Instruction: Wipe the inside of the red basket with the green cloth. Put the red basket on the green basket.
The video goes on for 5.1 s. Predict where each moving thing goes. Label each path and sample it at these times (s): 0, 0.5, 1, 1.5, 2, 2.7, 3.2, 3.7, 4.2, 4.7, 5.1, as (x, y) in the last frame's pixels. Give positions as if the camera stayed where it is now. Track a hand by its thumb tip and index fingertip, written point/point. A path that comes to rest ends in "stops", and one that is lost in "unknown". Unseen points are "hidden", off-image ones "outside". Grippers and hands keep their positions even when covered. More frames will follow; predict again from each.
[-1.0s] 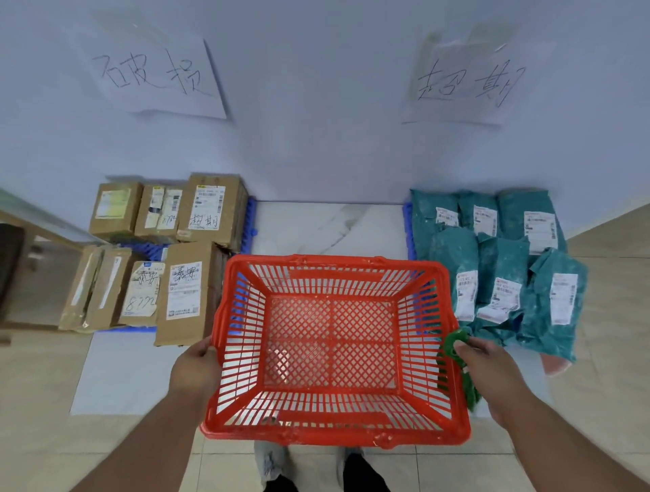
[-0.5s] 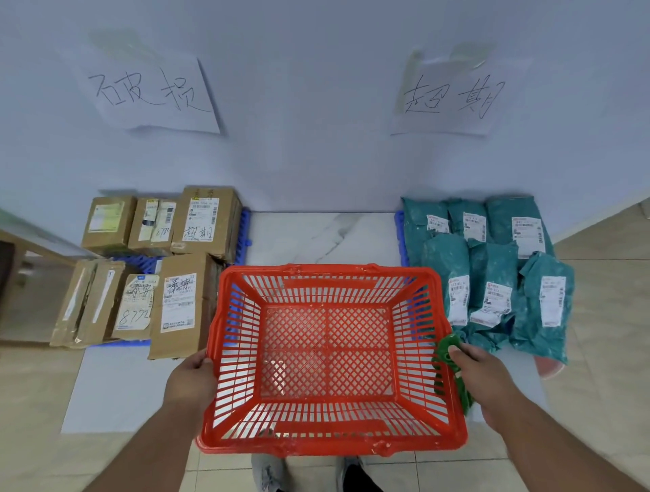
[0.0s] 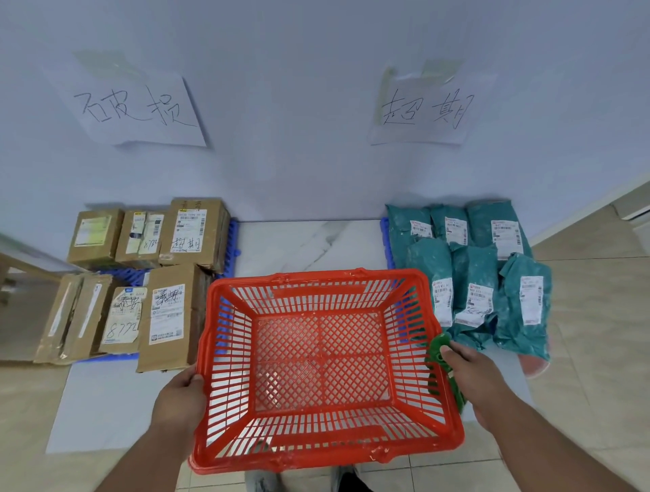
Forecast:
red plastic basket: (323, 365) (324, 361) (333, 363) (101, 483) hidden hidden hidden hidden outside outside outside
green cloth: (443, 359) (454, 343) (502, 305) (367, 297) outside outside outside hidden outside outside outside
left hand: (198, 371)/(210, 374) (176, 376)/(190, 377) (103, 413)/(129, 397) outside unknown
right hand: (446, 348)/(438, 347) (457, 333)/(450, 328) (510, 285)/(491, 286) (352, 272)/(346, 284) outside outside outside unknown

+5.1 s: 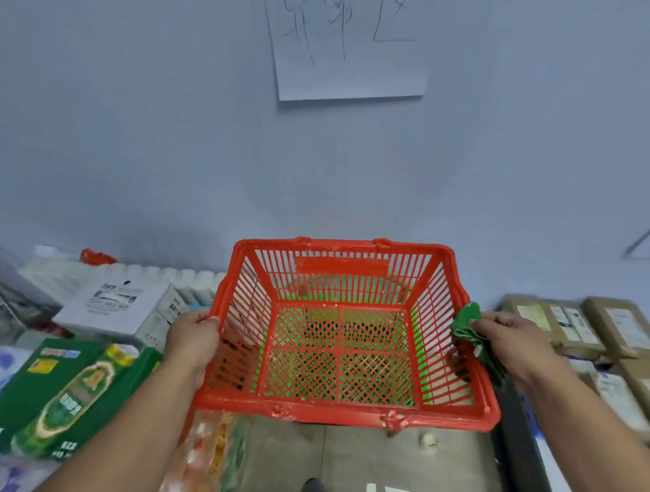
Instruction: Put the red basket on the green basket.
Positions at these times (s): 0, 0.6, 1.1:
red plastic basket: (340, 339) (332, 326) (338, 336)
green cloth: (470, 330) (443, 310) (437, 321)
left hand: (217, 320)/(232, 314) (238, 308)/(246, 306) (254, 328)/(259, 323)
right hand: (472, 321)/(464, 324) (419, 309)/(438, 313) (431, 325)/(438, 325)

